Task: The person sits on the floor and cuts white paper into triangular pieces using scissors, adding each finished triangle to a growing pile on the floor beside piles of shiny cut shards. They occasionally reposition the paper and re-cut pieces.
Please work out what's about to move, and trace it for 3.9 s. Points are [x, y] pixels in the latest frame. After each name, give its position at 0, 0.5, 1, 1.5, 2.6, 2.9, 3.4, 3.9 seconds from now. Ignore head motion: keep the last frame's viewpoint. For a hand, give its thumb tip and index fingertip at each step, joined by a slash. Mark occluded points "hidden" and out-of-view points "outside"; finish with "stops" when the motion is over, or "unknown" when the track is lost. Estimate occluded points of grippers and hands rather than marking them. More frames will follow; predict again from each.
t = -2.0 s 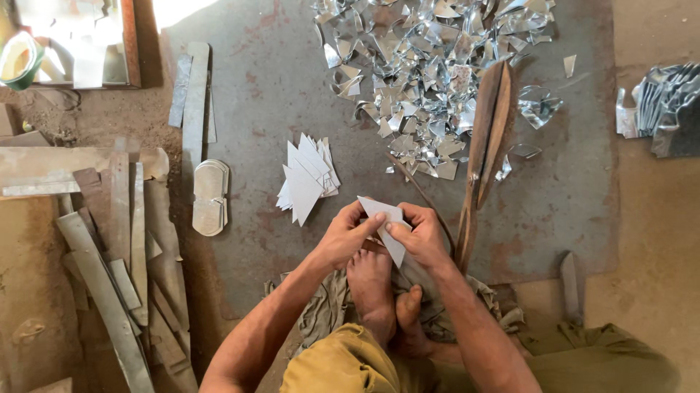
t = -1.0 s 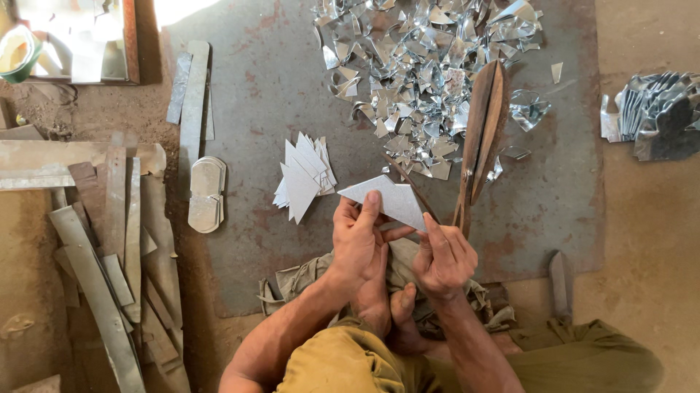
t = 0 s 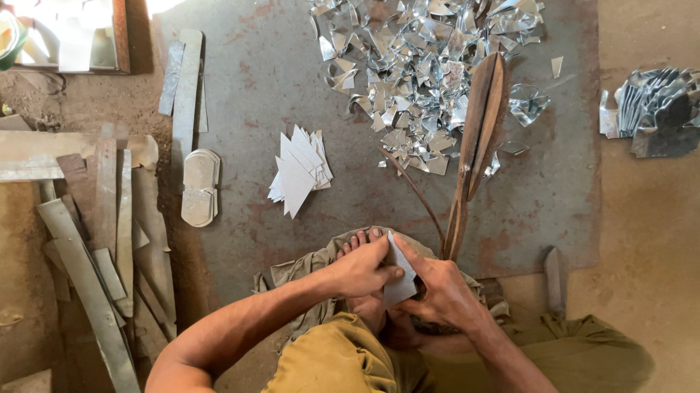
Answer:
large rusty shears: [465, 169] [465, 169] [465, 169] [462, 187] [461, 191] [459, 190] [459, 192] [458, 182]
notched silver-white sheet pieces: [399, 275] [389, 197] [413, 162] [447, 77] [451, 93] [451, 98] [454, 102] [462, 110]
left hand: [400, 274]/[393, 253] [378, 193]/[383, 184] [407, 152]/[409, 140] [440, 68]/[443, 58] [454, 92]/[453, 81] [454, 98]/[454, 86] [457, 103]/[455, 88] [477, 106]/[507, 90]
right hand: [398, 306]/[398, 233] [418, 233]/[423, 211] [451, 223]/[472, 206] [423, 324]/[428, 323] [427, 298]/[447, 269] [427, 304]/[428, 282] [433, 302]/[427, 294] [434, 289]/[427, 282]

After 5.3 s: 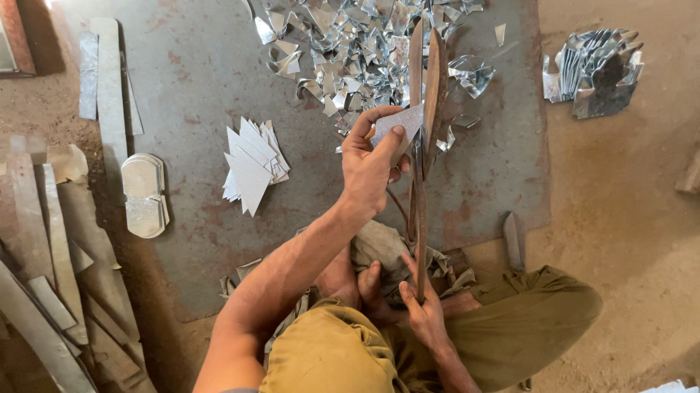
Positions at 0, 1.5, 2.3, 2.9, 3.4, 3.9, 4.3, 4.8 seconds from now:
large rusty shears: [420, 166] [412, 159] [420, 150] [420, 150] [420, 150] [420, 150] [421, 163] [425, 162]
notched silver-white sheet pieces: [400, 124] [330, 118] [363, 219] [400, 211] [421, 205] [399, 122] [443, 60] [443, 67]
left hand: [400, 129]/[398, 112] [337, 128]/[336, 108] [358, 222]/[363, 210] [382, 245]/[370, 186] [384, 218]/[385, 197] [369, 140]/[365, 144] [417, 80]/[410, 82] [423, 91]/[415, 95]
right hand: [403, 281]/[406, 254] [403, 282]/[430, 251] [388, 221]/[388, 207] [398, 220]/[400, 229] [425, 215]/[419, 216] [416, 240]/[434, 214] [401, 309]/[397, 293] [404, 298]/[401, 280]

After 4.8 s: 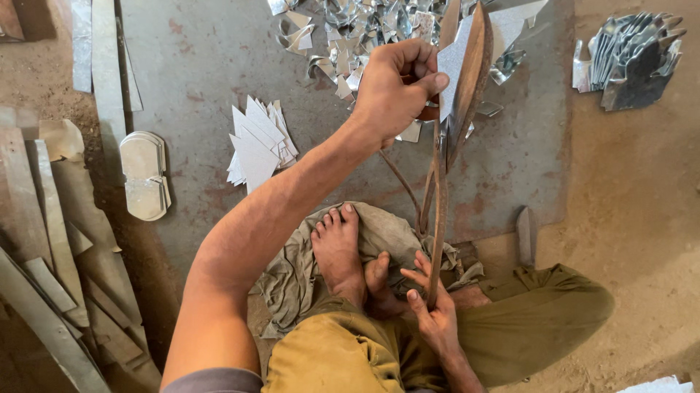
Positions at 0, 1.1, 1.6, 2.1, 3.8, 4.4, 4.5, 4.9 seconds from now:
large rusty shears: [442, 153] [439, 157] [439, 158] [435, 155] [440, 143] stops
notched silver-white sheet pieces: [470, 49] [475, 53] [480, 55] [467, 48] [484, 109] [485, 107] [485, 107] [483, 115]
left hand: [446, 75]/[437, 79] [444, 86]/[438, 81] [447, 87]/[442, 85] [439, 77]/[435, 77] [520, 73]/[522, 79] [542, 77]/[543, 80] [540, 77]/[540, 80] [533, 76]/[533, 76]
right hand: [410, 291]/[407, 271] [409, 277]/[403, 257] [413, 276]/[407, 267] [408, 275]/[399, 260] [412, 275]/[402, 256] [413, 272]/[404, 254] [413, 269]/[405, 251] [411, 260]/[406, 245]

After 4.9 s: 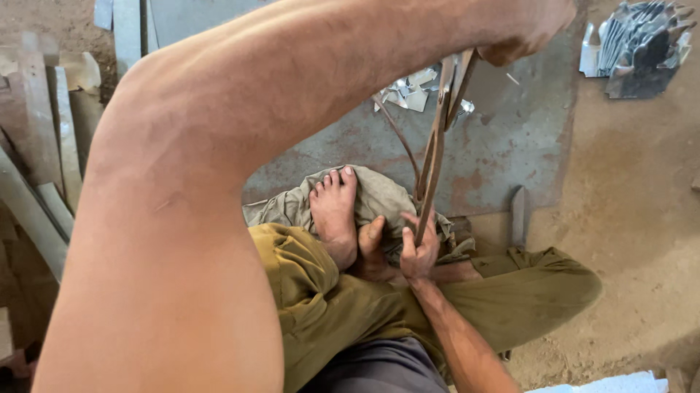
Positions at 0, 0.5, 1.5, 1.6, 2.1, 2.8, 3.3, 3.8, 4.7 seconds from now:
large rusty shears: [443, 109] [439, 111] [441, 108] [447, 94] stops
notched silver-white sheet pieces: [488, 85] [482, 91] [339, 78] [320, 76] [301, 155] [222, 39] [212, 47] stops
bunch of silver-white triangles: hidden hidden hidden hidden hidden hidden [275, 93] [277, 86] [304, 109]
left hand: [539, 47]/[539, 47] [527, 62]/[526, 60] unknown
right hand: [406, 230]/[402, 216] [402, 247]/[391, 234] [407, 222]/[428, 203] [387, 211]/[398, 190] [345, 205]/[343, 194] [372, 203]/[367, 195] [371, 204]/[366, 196] [369, 205]/[365, 197] [364, 194]/[361, 182]

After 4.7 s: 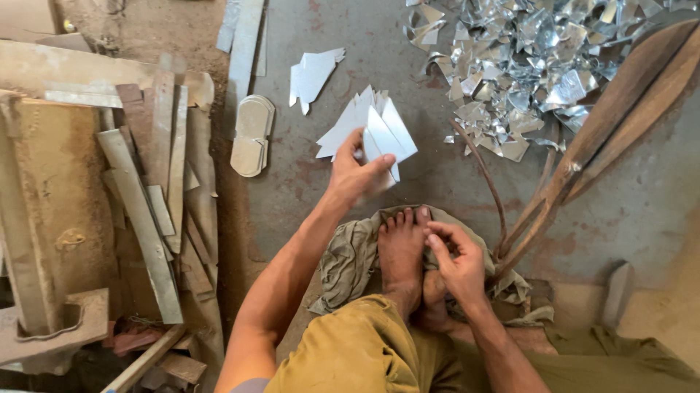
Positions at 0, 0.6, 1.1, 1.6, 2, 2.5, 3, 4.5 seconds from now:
bunch of silver-white triangles: [386, 140] [409, 220] [405, 223] [327, 200] [413, 209] [411, 220] [426, 219] [433, 244]
single silver-white triangle: [398, 131] [420, 220] [422, 214] [364, 151] stops
left hand: [388, 154]/[372, 130] [419, 193]/[430, 202] [411, 200]/[430, 199] [329, 172]/[344, 166] [416, 179]/[424, 183] [408, 189]/[405, 173] [424, 199]/[423, 171] [412, 276]/[457, 198]
right hand: [432, 237]/[431, 222] [408, 256]/[421, 214] [415, 244]/[427, 215] [380, 219]/[390, 187] [410, 245]/[427, 197] [431, 237]/[437, 211] [446, 239]/[452, 210] [429, 288]/[441, 258]

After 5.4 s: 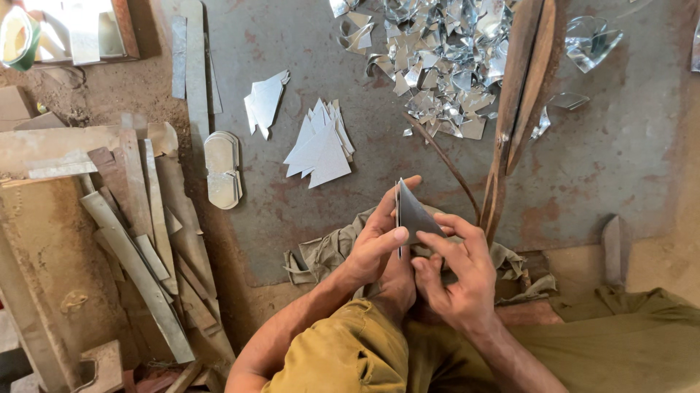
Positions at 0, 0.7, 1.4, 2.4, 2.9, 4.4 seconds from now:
bunch of silver-white triangles: [410, 216] [407, 214] [410, 209] [408, 218] [410, 221] [424, 221]
left hand: [404, 233]/[414, 181] [397, 225]/[406, 178] [401, 217]/[400, 174] [394, 207]/[390, 177] [387, 197]/[398, 178] [425, 224]/[408, 172]
right hand: [419, 258]/[424, 235] [432, 245]/[430, 226] [431, 229]/[441, 224] [430, 240]/[429, 211] [436, 234]/[433, 213] [451, 239]/[448, 216]

